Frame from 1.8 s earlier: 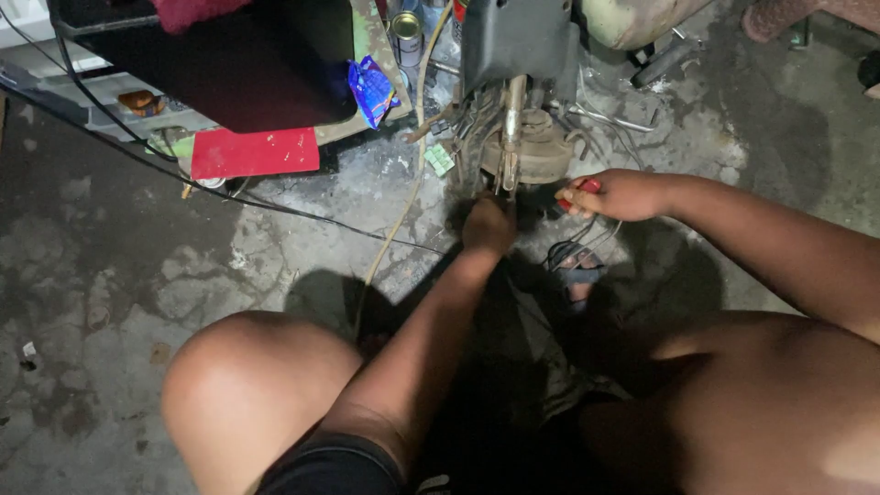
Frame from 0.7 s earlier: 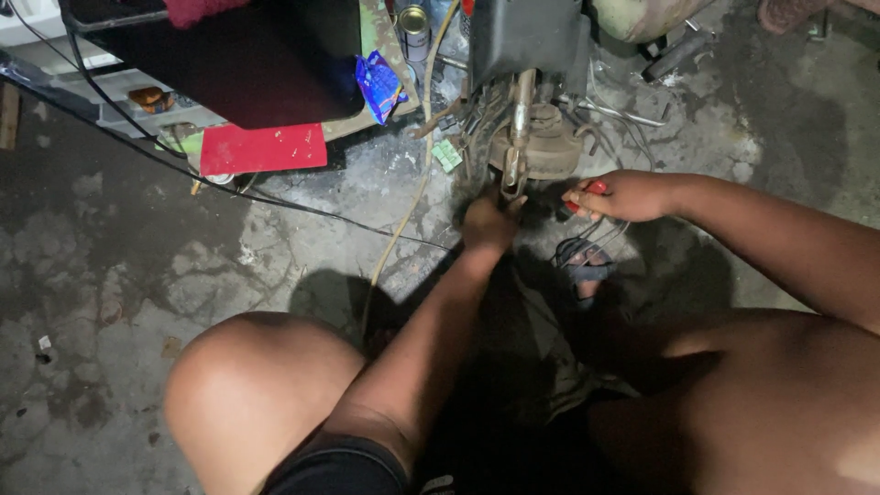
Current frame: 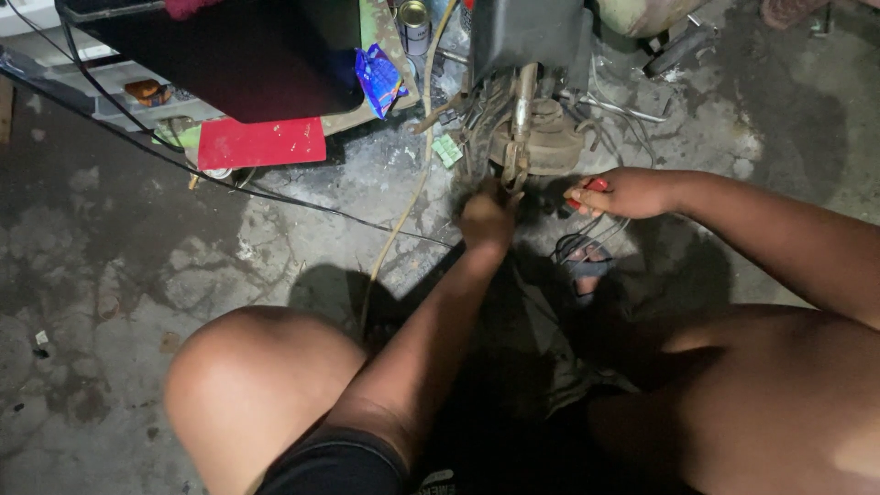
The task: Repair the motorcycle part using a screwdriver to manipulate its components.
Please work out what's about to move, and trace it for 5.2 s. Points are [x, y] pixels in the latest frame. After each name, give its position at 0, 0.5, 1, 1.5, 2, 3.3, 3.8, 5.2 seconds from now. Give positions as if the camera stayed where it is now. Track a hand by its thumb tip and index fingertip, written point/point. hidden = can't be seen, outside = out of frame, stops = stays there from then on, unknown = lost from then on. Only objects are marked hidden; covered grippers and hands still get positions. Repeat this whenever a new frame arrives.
red-handled brush: [586, 193] [573, 160] [555, 150] [562, 164] [558, 172] [558, 167] [558, 169] [559, 156]
left hand: [518, 198]/[498, 193] [526, 196]/[512, 194] [529, 202]/[502, 211] [519, 199]/[506, 201] [527, 200]/[523, 205] [526, 197]/[507, 192] [517, 197]/[510, 207] [521, 187]/[515, 198]
right hand: [579, 195]/[586, 212] [560, 156]/[556, 178] [546, 157]/[534, 144] [551, 165]/[557, 162] [552, 178]/[552, 174] [549, 167]/[542, 182] [554, 170]/[547, 182] [558, 166]/[540, 157]

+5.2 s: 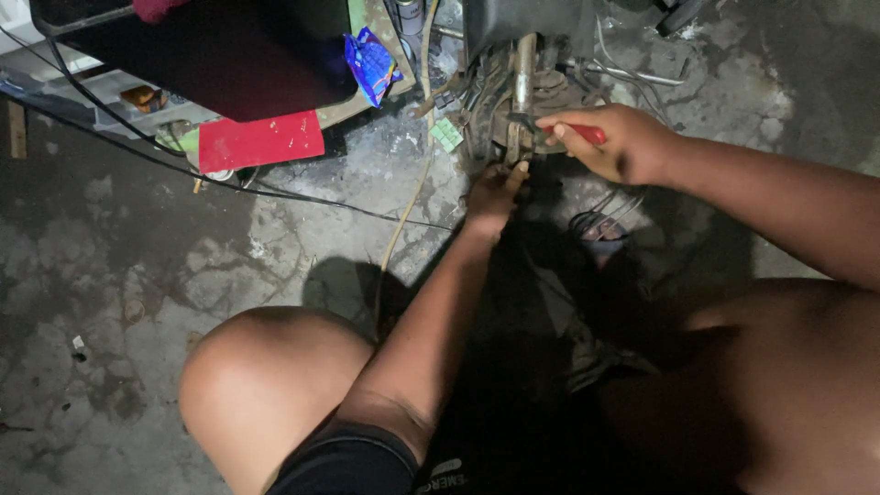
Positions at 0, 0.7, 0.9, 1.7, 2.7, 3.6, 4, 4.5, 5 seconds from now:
red-handled brush: [564, 129] [561, 126] [565, 149] [571, 114] [558, 146] [563, 145] [558, 134] [563, 135] [566, 136]
left hand: [528, 164]/[522, 175] [540, 166]/[506, 174] [544, 190]/[523, 190] [529, 168]/[519, 184] [528, 171]/[515, 188] [524, 166]/[526, 170] [527, 166]/[516, 149] [526, 169]/[522, 172] [532, 166]/[531, 175]
right hand: [563, 139]/[544, 131] [569, 142]/[554, 151] [565, 150]/[557, 167] [570, 118]/[550, 116] [562, 143]/[541, 150] [562, 144]/[554, 163] [559, 150]/[553, 158] [556, 149]/[549, 162] [553, 138]/[538, 139]

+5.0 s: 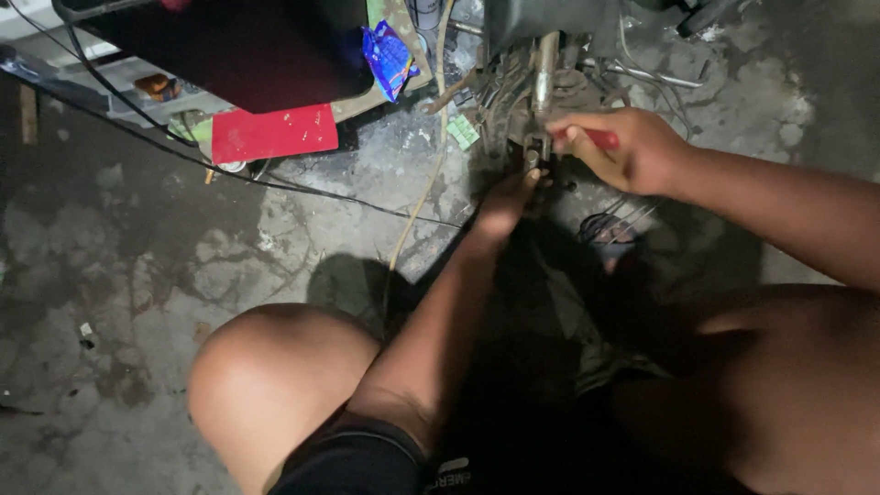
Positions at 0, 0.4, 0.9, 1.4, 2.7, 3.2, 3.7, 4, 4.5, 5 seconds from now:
red-handled brush: [583, 138] [581, 147] [589, 154] [606, 155] outside outside outside outside stops
small green box: [462, 132] [462, 132] [462, 132] [455, 130] [545, 82] [558, 67] [560, 84] stops
left hand: [544, 166]/[543, 175] [486, 159]/[512, 182] [461, 152]/[482, 164] [469, 131]/[458, 130] [569, 100]/[519, 51] [567, 95]/[548, 25] [569, 108]/[547, 41] stops
right hand: [570, 139]/[554, 139] [577, 148]/[554, 136] [588, 154]/[558, 148] [591, 163]/[576, 169] [697, 48]/[704, 58] outside/[658, 42] outside [615, 17]/[599, 27] [606, 21]/[600, 40] [599, 33]/[599, 58]

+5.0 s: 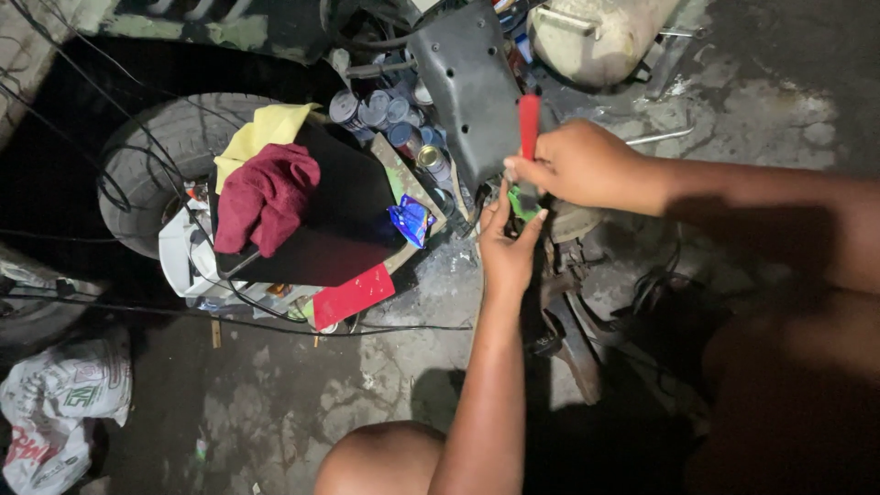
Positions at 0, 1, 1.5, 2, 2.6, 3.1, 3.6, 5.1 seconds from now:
red-handled brush: [528, 143] [546, 140] [542, 165] [539, 162] [543, 168] [545, 167] [544, 164] [533, 186]
small green box: [523, 203] [526, 207] [528, 207] [526, 208] [525, 207] [525, 209] [525, 208] [521, 240]
left hand: [541, 216]/[500, 182] [545, 218]/[503, 184] [544, 222]/[508, 187] [544, 221]/[506, 188] [543, 221]/[505, 188] [543, 224]/[505, 190] [542, 221]/[503, 188] [526, 240]/[503, 229]
right hand: [518, 171]/[532, 182] [531, 189]/[536, 175] [534, 213]/[541, 197] [530, 205]/[544, 200] [538, 212]/[549, 197] [534, 207]/[546, 199] [531, 205]/[541, 193] [525, 208]/[528, 203]

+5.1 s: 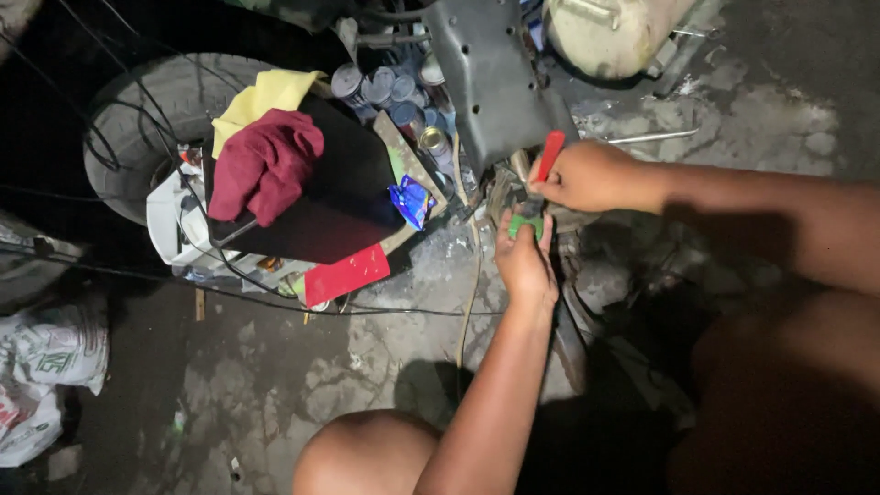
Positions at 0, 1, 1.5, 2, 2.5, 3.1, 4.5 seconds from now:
red-handled brush: [545, 170] [534, 151] [566, 148] [538, 183] [539, 193] [538, 200] [546, 166]
small green box: [525, 226] [503, 228] [506, 220] [499, 222] [503, 227] [497, 228] [510, 212]
left hand: [532, 225]/[508, 214] [513, 234]/[499, 222] [513, 225]/[508, 212] [506, 219]/[507, 214] [508, 230]/[501, 218] [499, 230]/[495, 217] [516, 231]/[506, 202]
right hand: [535, 192]/[537, 188] [521, 187]/[517, 181] [545, 164]/[535, 166] [522, 202]/[505, 193] [525, 212]/[510, 205] [525, 217]/[512, 214] [532, 176]/[521, 186]

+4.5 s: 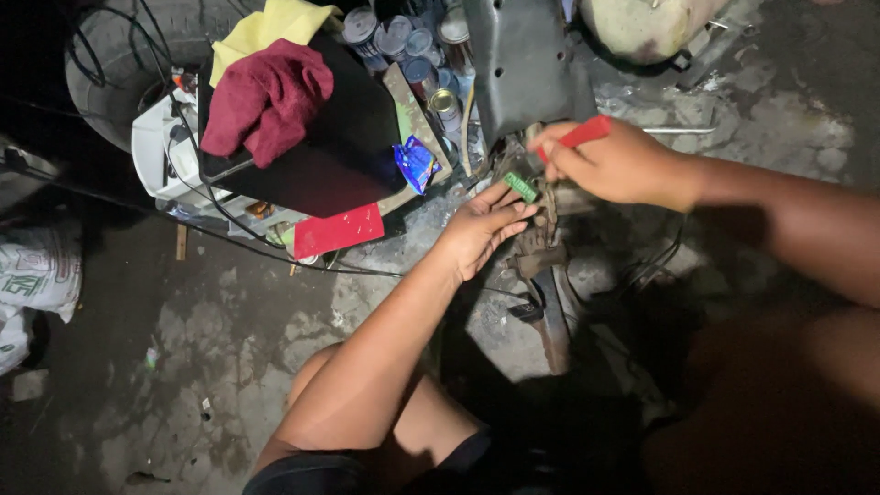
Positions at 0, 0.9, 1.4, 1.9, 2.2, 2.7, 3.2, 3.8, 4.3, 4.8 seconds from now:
red-handled brush: [568, 142] [617, 130] [609, 133] [603, 129] [598, 130] [601, 125] [600, 131] [596, 140] stops
small green box: [520, 187] [537, 179] [546, 171] stops
left hand: [523, 208]/[516, 176] [533, 192]/[525, 163] [543, 184]/[531, 154] [555, 179]/[549, 154] [559, 182]/[552, 157] [557, 182]/[548, 157] stops
right hand: [552, 150]/[538, 160] [561, 168]/[556, 149] [560, 165]/[550, 151] [559, 157]/[562, 147] [560, 168]/[562, 160] [563, 135]/[593, 156] [558, 138]/[580, 159] [561, 160]/[569, 163] [558, 156]/[561, 162] [559, 150]/[564, 155]

